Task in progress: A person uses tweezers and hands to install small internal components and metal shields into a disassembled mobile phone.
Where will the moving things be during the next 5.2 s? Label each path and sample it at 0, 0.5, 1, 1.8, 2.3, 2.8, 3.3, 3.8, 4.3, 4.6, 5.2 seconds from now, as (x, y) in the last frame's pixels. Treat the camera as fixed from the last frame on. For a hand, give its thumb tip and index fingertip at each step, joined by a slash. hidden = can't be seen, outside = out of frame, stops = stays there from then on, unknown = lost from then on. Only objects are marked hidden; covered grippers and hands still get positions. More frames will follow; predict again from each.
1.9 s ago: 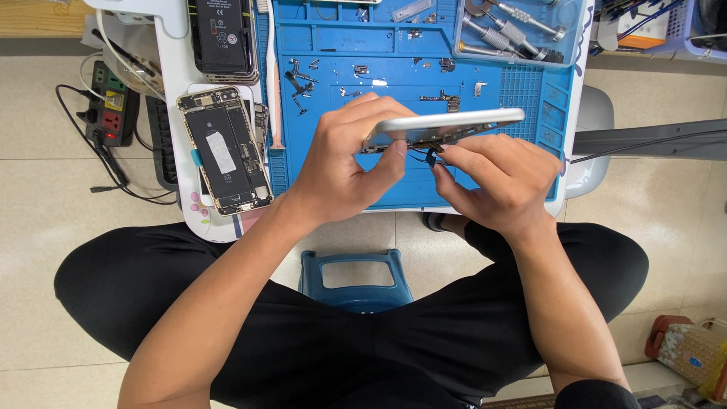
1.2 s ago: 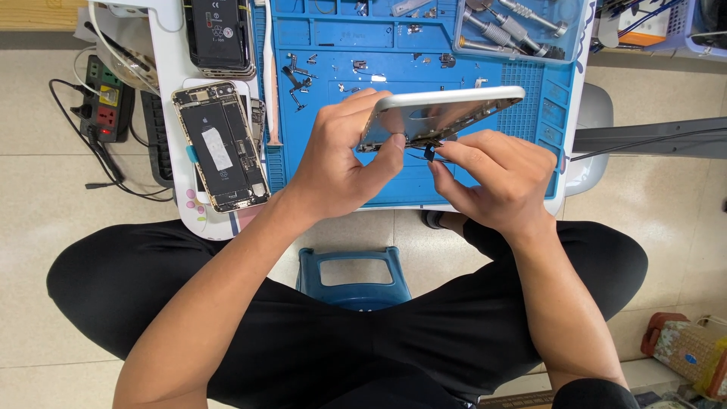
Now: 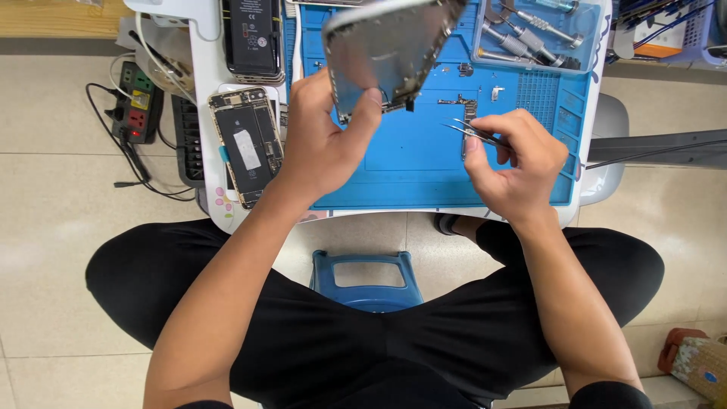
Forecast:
silver phone back housing: (389, 55) (271, 3) (251, 11) (296, 29) (374, 75) (392, 73) (398, 75) (419, 81) (420, 83) (417, 79) (436, 102)
curved metal tweezers: (482, 134) (392, 62) (380, 54) (435, 64) (477, 147) (486, 186) (464, 175) (457, 175) (455, 175) (496, 182) (445, 222)
left hand: (375, 91)/(366, 115) (287, 44)/(299, 66) (271, 54)/(273, 88) (309, 75)/(307, 98) (371, 121)/(377, 131) (394, 115)/(384, 134) (390, 125)/(386, 147) (401, 128)/(393, 152) (400, 128)/(395, 150) (400, 128)/(395, 149) (416, 146)/(407, 168)
right hand: (471, 133)/(475, 128) (389, 57)/(387, 53) (376, 55)/(371, 51) (423, 62)/(416, 60) (488, 136)/(481, 142) (503, 189)/(492, 190) (485, 162)/(470, 177) (477, 164)/(464, 179) (474, 165)/(462, 176) (496, 188)/(488, 162) (455, 175)/(438, 186)

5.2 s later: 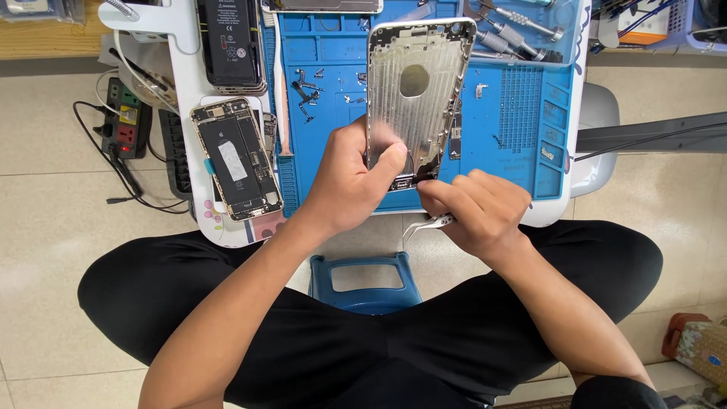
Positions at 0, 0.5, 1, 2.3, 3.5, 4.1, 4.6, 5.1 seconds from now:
silver phone back housing: (416, 105) (419, 105) (389, 103) (421, 108) (414, 119) (365, 99) (420, 93) (416, 144)
curved metal tweezers: (433, 224) (411, 217) (417, 202) (429, 216) (463, 203) (488, 146) (525, 105) (493, 117)
left hand: (398, 149)/(391, 172) (399, 147)/(385, 172) (383, 138)/(385, 149) (400, 145)/(389, 100) (394, 155)/(381, 130) (369, 128)/(338, 101) (319, 96)/(324, 105) (326, 176)/(322, 169)
right hand: (441, 176)/(424, 188) (442, 181)/(425, 188) (424, 181)/(417, 183) (471, 174)/(439, 190) (445, 155)/(449, 170) (445, 147)/(432, 149) (496, 101)/(489, 117) (486, 123)/(474, 131)

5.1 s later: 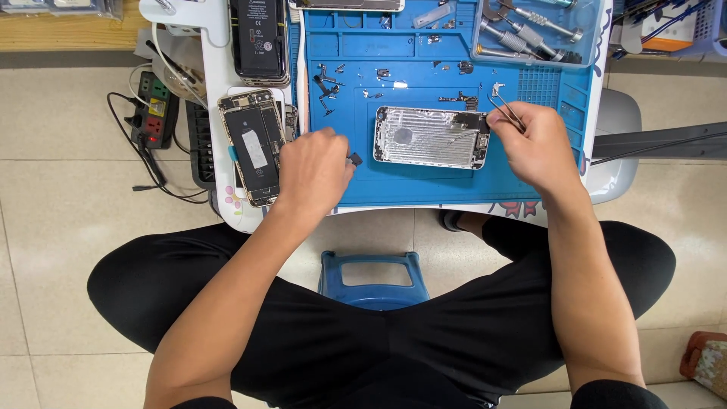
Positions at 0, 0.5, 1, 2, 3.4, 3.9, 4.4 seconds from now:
silver phone back housing: (432, 137) (414, 152) (378, 157) stops
curved metal tweezers: (509, 114) (481, 119) (444, 129) (452, 117) (439, 121) stops
black loudspeaker module: (353, 160) (353, 166) (354, 146) (405, 135) stops
left hand: (342, 167)/(339, 159) (337, 169)/(340, 167) (347, 145)/(358, 140) (394, 140)/(402, 137) (405, 145)/(405, 134) (400, 144)/(387, 139) (399, 144)/(390, 140)
right hand: (502, 119)/(490, 127) (475, 125)/(464, 131) (443, 137)/(434, 145) (440, 124)/(443, 132) (431, 142)/(429, 130) stops

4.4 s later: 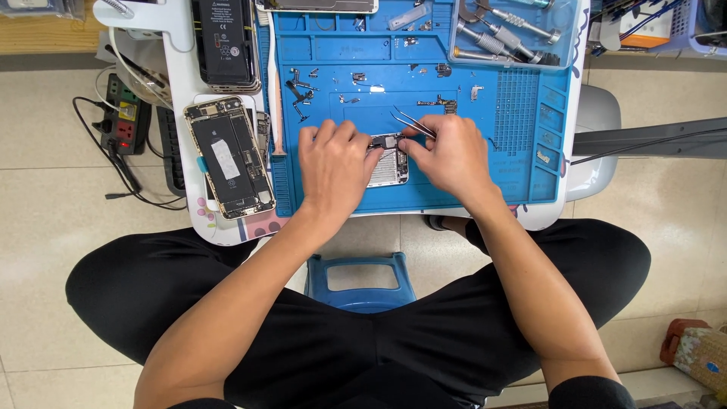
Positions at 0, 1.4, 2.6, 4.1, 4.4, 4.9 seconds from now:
left hand: (377, 150)/(367, 146) (375, 155)/(372, 147) (386, 145)/(385, 135) (385, 142)/(386, 136) (385, 141)/(386, 134) (376, 140)/(383, 140)

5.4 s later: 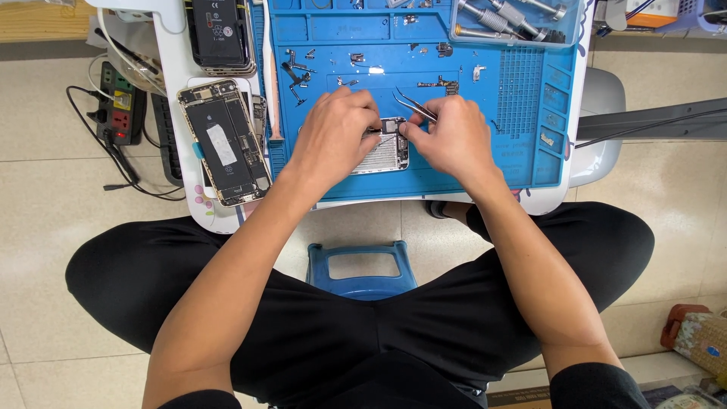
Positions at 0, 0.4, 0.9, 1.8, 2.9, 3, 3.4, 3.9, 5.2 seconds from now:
curved metal tweezers: (420, 109) (418, 111) (421, 117) (512, 183) (464, 180) stops
tiny black strip bracket: (495, 124) (495, 124) (495, 124) (495, 124) (495, 124) (495, 124) (495, 124) (495, 124) (441, 126)
left hand: (372, 136)/(376, 132) (381, 130)/(379, 133) (376, 121)/(374, 134) (375, 124)/(378, 134) (381, 122)/(379, 132) (380, 122)/(379, 132) (380, 122)/(378, 132) (361, 128)/(372, 135) (375, 132)/(377, 132)
right hand: (409, 128)/(414, 130) (409, 127)/(415, 128) (410, 129)/(414, 129) (490, 170)/(489, 169) (402, 125)/(406, 119) (402, 125)/(406, 119) (405, 125)/(405, 118) (500, 129)/(509, 122) (444, 132)/(444, 131)

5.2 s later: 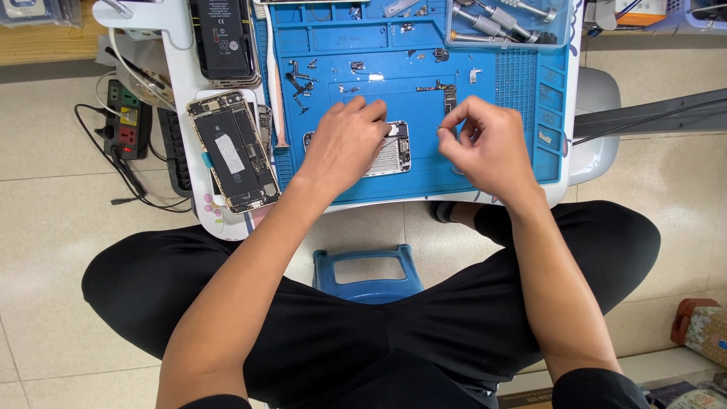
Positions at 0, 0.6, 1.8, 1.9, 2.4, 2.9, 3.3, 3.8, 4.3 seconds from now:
tiny black strip bracket: (441, 128) (389, 136) (387, 136) (387, 137) (387, 137) (387, 136) (386, 137) (387, 136) hidden
left hand: (377, 137)/(379, 137) (375, 129)/(377, 136) (381, 130)/(376, 140) (381, 129)/(376, 139) (382, 127)/(374, 140) (385, 122)/(374, 139) (384, 122)/(374, 139) (384, 126)/(374, 138) (387, 131)/(377, 139)
right hand: (444, 134)/(444, 133) (399, 138)/(391, 134) (398, 142)/(391, 142) (398, 141)/(391, 142) (396, 139)/(393, 142) (396, 136)/(393, 139) (397, 139)/(393, 140) (399, 140)/(396, 140) (410, 132)/(402, 130)

